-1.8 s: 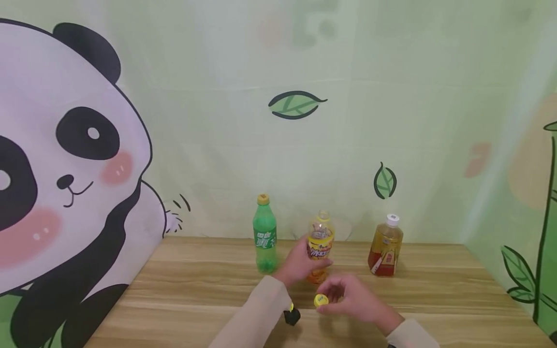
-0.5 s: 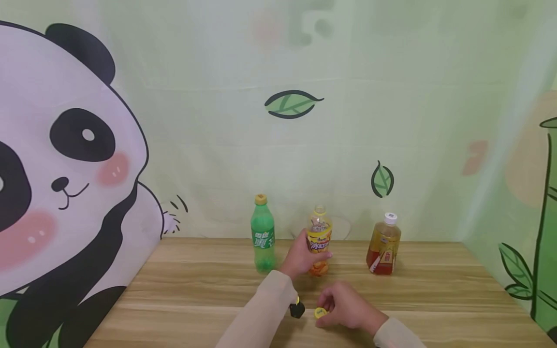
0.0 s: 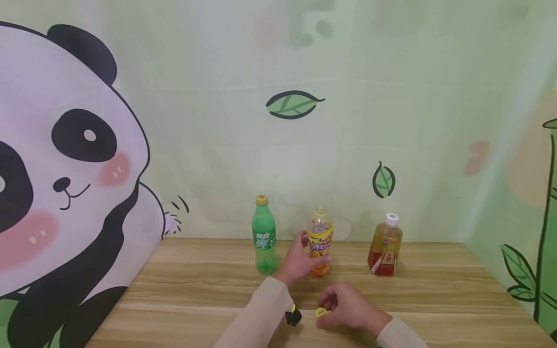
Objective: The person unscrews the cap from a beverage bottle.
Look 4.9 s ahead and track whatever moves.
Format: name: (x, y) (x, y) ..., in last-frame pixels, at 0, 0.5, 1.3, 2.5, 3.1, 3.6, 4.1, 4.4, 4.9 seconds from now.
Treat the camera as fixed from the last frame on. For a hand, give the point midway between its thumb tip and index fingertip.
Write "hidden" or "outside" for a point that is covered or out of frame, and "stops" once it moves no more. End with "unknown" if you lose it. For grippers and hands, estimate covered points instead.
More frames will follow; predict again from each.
amber tea bottle with gold and red label: (385, 248) (385, 248) (385, 248) (385, 248) (385, 248) (383, 251) (379, 256) (372, 260) (355, 275)
white bottle cap: (392, 217) (392, 217) (392, 217) (392, 217) (392, 218) (392, 219) (388, 220) (382, 223) (364, 235)
left hand: (312, 236) (310, 234) (341, 254) (365, 243) (370, 242) (372, 243) (369, 247) (363, 251) (352, 262)
right hand: (312, 302) (323, 270) (350, 238) (381, 212) (378, 212) (377, 213) (372, 216) (366, 218) (349, 229)

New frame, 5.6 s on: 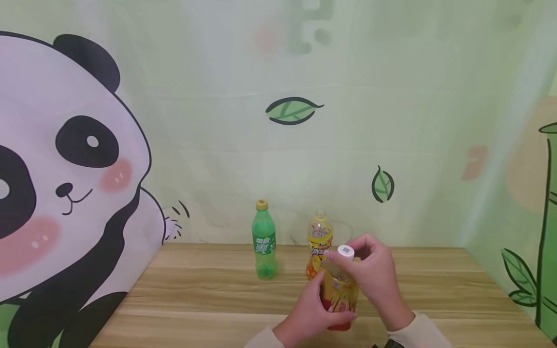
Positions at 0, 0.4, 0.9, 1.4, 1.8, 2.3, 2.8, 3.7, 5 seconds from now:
amber tea bottle with gold and red label: (340, 293) (330, 295) (326, 296) stops
white bottle cap: (346, 251) (336, 256) (329, 256) stops
left hand: (341, 279) (332, 282) stops
right hand: (330, 246) (321, 251) (315, 252) stops

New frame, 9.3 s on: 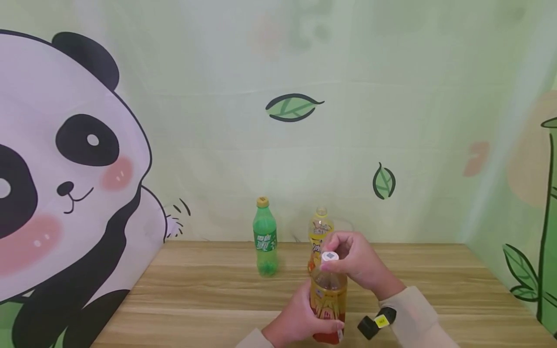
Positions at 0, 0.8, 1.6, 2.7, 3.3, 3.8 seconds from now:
amber tea bottle with gold and red label: (328, 301) (324, 291) stops
left hand: (333, 288) (329, 279) stops

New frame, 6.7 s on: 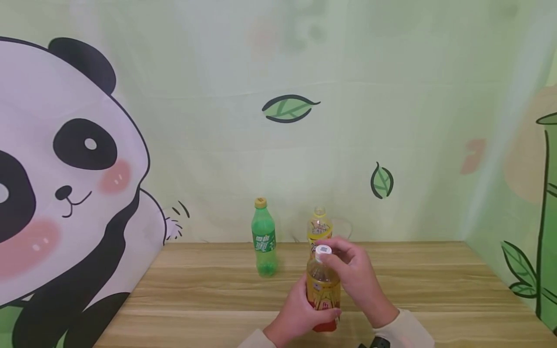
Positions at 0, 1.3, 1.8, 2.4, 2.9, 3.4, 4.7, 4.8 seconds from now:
amber tea bottle with gold and red label: (323, 291) (323, 291) (323, 291) (324, 291) (324, 291) (324, 292) (354, 266) (356, 263)
white bottle cap: (323, 249) (324, 249) (323, 250) (325, 250) (324, 250) (324, 248) (355, 286) (360, 291)
left hand: (327, 279) (327, 279) (328, 280) (328, 280) (329, 279) (328, 281) (349, 259) (350, 257)
right hand: (312, 242) (310, 243) (310, 239) (313, 246) (313, 242) (312, 242) (343, 279) (347, 281)

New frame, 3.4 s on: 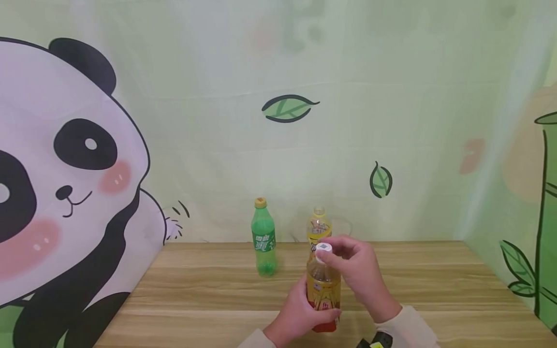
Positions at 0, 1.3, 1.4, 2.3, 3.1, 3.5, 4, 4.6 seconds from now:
amber tea bottle with gold and red label: (324, 291) (353, 265) (355, 262) (358, 252) stops
white bottle cap: (324, 247) (355, 285) (359, 290) (368, 310) (367, 315) stops
left hand: (328, 280) (348, 258) (350, 256) (353, 245) (352, 245) (350, 249) (349, 256) (339, 264)
right hand: (312, 241) (343, 278) (346, 280) (355, 302) (354, 309) (355, 305) (355, 295) (350, 287)

